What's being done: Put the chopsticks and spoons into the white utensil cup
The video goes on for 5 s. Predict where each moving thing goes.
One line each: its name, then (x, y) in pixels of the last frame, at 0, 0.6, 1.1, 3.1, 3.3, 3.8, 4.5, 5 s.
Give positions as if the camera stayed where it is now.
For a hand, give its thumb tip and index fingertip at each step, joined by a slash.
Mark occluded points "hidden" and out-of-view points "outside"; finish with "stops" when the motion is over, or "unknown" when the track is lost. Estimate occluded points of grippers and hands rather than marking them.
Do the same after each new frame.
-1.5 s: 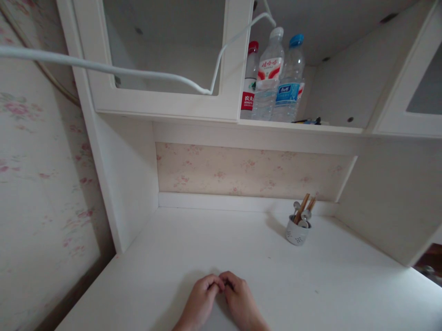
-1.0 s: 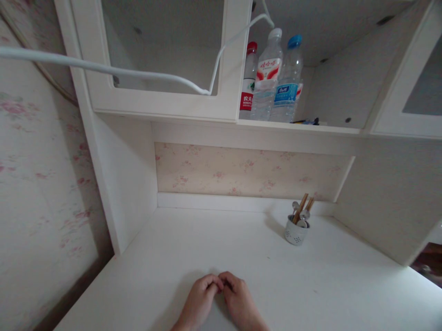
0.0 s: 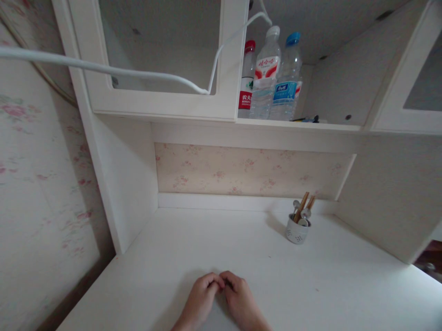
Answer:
white perforated utensil cup: (297, 231) (297, 231) (297, 231) hidden (242, 262) (206, 301) (223, 307) (228, 300)
bunch of wooden chopsticks and spoons: (303, 209) (303, 209) (303, 209) hidden (228, 222) (177, 260) (195, 265) (199, 257)
left hand: (217, 284)/(225, 290) (218, 284)/(225, 289) (218, 284)/(225, 289) (213, 259)/(212, 255) (198, 250)/(207, 247) (182, 250)/(196, 247) (198, 257)/(198, 250) (212, 272)/(200, 251)

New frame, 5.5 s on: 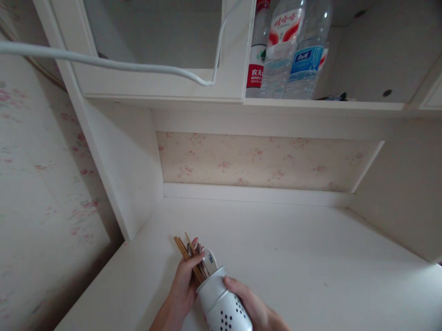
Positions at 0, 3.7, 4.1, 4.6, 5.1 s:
white perforated utensil cup: (224, 303) (225, 274) (233, 257) (236, 235) (213, 201)
bunch of wooden chopsticks and spoons: (195, 258) hidden (177, 222) stops
right hand: (228, 276)/(210, 288) (232, 277)/(222, 254) (231, 264)/(242, 245) (232, 236)/(243, 224) (210, 202)/(216, 194)

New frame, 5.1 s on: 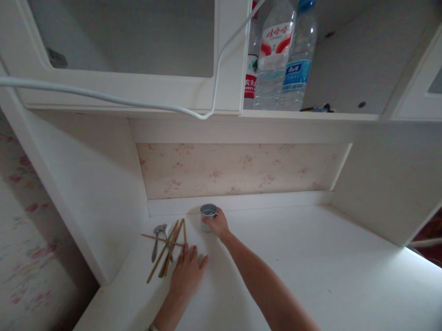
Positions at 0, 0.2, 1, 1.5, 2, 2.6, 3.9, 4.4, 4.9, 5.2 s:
left hand: (203, 264)/(205, 252) (206, 261)/(201, 248) (203, 255)/(190, 254) (208, 255)/(196, 248) (242, 306)/(245, 295) (238, 305)/(243, 297) stops
right hand: (205, 218)/(210, 208) (201, 217)/(208, 204) (245, 285)/(242, 278) (244, 285)/(242, 280) (241, 306)/(237, 308) stops

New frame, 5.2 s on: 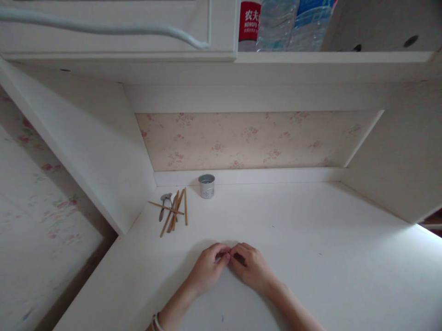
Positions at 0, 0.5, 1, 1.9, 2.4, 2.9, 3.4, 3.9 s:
bunch of wooden chopsticks and spoons: (173, 211) (173, 211) (173, 211) (173, 211) (173, 212) (176, 220) (165, 262) (161, 257)
single wooden chopstick: (166, 208) (166, 208) (166, 208) (166, 208) (164, 205) (163, 220) (149, 277) (148, 273)
left hand: (229, 255)/(234, 252) (229, 255)/(234, 251) (230, 255)/(234, 251) (225, 248)/(229, 247) (188, 200)/(186, 194) (186, 216)/(185, 209) (177, 261)/(179, 248) (168, 258)/(169, 249)

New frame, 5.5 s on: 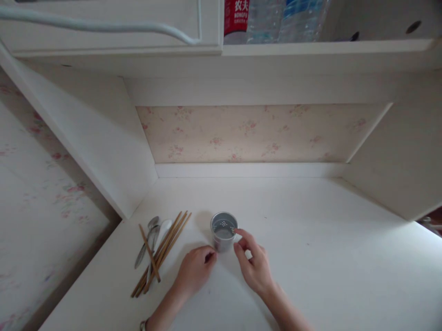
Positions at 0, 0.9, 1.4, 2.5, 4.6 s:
single wooden chopstick: (150, 253) (149, 252) (159, 230) (225, 210) (195, 195)
left hand: (215, 253)/(218, 261) (150, 240)/(142, 253) (159, 216)/(159, 226) (225, 213)/(227, 211) (230, 248)/(226, 223)
right hand: (236, 244)/(234, 232) (244, 230)/(243, 226) (244, 228)/(243, 225) (245, 227)/(244, 225) (199, 197)/(198, 180)

